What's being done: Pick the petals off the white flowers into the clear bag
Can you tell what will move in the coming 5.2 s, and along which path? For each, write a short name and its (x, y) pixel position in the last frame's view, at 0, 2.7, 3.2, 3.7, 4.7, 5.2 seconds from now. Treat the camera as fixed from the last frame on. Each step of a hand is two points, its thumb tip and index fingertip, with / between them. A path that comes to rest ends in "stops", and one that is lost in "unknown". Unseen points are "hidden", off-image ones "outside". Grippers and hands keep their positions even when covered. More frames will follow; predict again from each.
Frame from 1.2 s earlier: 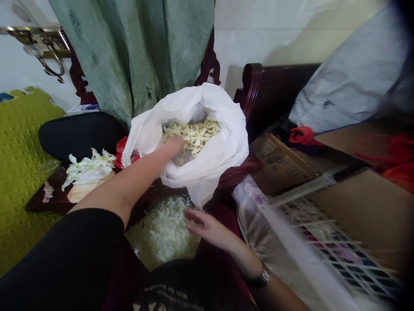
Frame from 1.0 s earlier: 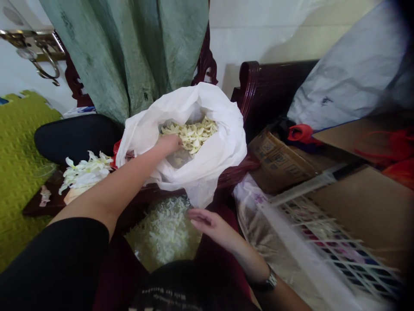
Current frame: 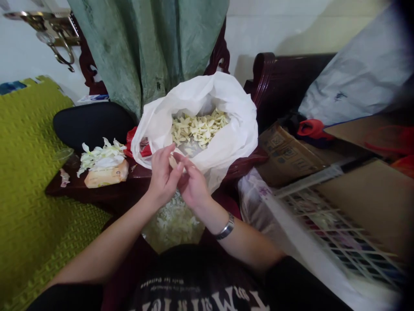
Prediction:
white flower: (173, 162) (189, 166) hidden hidden (199, 181) (198, 184)
left hand: (182, 168)/(176, 145) (185, 152)/(184, 129) unknown
right hand: (186, 156)/(176, 154) (206, 153)/(186, 142) (203, 158)/(188, 148) (197, 158)/(186, 149) (195, 175)/(193, 179) (195, 178)/(192, 180)

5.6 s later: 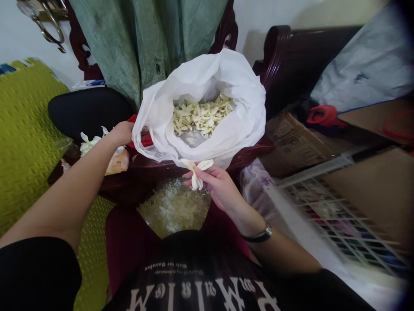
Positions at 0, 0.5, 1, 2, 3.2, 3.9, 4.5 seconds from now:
white flower: (196, 173) (186, 172) (177, 192) (182, 190) (191, 180) (187, 185) (184, 186)
right hand: (195, 169)/(192, 167) (186, 171)/(185, 166) (180, 191)/(180, 191) (185, 185)/(183, 187) (197, 174)/(197, 174) (188, 181)/(188, 175) (185, 183)/(186, 182)

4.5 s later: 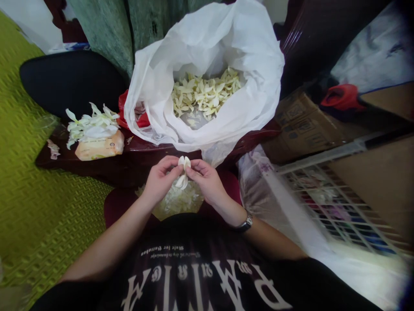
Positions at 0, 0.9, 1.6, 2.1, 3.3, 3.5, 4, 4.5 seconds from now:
white flower: (184, 171) (199, 163) (184, 171) (206, 159) (213, 156) (205, 159) (185, 171) (192, 166)
left hand: (184, 167)/(186, 167) (168, 164)/(162, 159) (192, 165)/(186, 169) (171, 153)/(167, 159) (170, 152)/(165, 158) (178, 159)/(171, 151) (194, 164)/(189, 165) (184, 163)/(184, 162)
right hand: (185, 168)/(186, 166) (202, 157)/(201, 156) (187, 170)/(185, 165) (209, 153)/(207, 154) (211, 151)/(209, 153) (208, 152)/(204, 155) (189, 168)/(186, 165) (197, 157)/(194, 159)

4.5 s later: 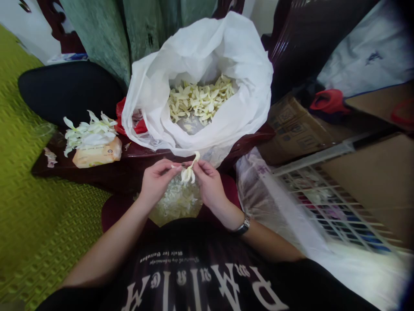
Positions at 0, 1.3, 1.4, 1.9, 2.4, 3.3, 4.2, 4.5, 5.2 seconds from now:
white flower: (190, 170) (210, 157) (210, 157) (190, 169) (186, 170) (179, 164) (188, 168) (186, 168) (194, 164)
left hand: (181, 168)/(181, 167) (162, 155)/(157, 160) (160, 155)/(155, 158) (171, 157)/(172, 161) (178, 164)/(174, 164) (184, 163)/(179, 167) (192, 162)/(193, 157) (193, 162)/(187, 165) (186, 161)/(181, 151)
right hand: (194, 162)/(191, 164) (206, 150)/(203, 154) (209, 148)/(206, 152) (193, 161)/(189, 161) (189, 163)/(186, 163) (183, 166)/(179, 166) (190, 162)/(186, 162) (189, 165)/(185, 165) (194, 157)/(192, 158)

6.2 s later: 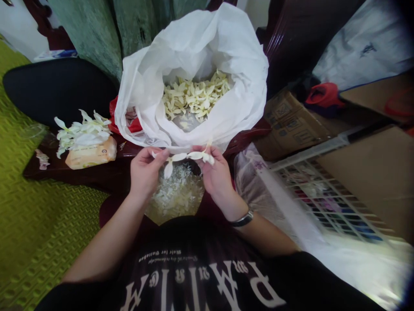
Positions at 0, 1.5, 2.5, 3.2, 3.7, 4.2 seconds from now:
white flower: (205, 155) (182, 165) (195, 161) (214, 154) hidden hidden
left hand: (170, 152)/(162, 158) (182, 161)/(176, 166) (172, 158)/(163, 162) (171, 152)/(170, 159) (174, 122)/(176, 119) (186, 126)/(183, 118)
right hand: (204, 148)/(200, 151) (183, 162)/(183, 166) (194, 156)/(193, 160) (211, 149)/(208, 153) (201, 165)/(198, 160) (182, 200)/(176, 195)

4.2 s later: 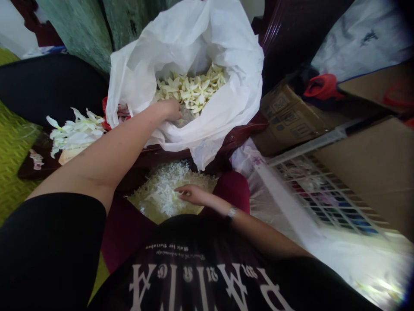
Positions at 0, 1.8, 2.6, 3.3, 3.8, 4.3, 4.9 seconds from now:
left hand: (181, 123)/(178, 115) (172, 125)/(174, 119) (174, 99)/(175, 93) (155, 151)/(165, 147) unknown
right hand: (179, 197)/(173, 192) (184, 187)/(190, 173) (168, 200)/(162, 183) (153, 156)/(153, 152) unknown

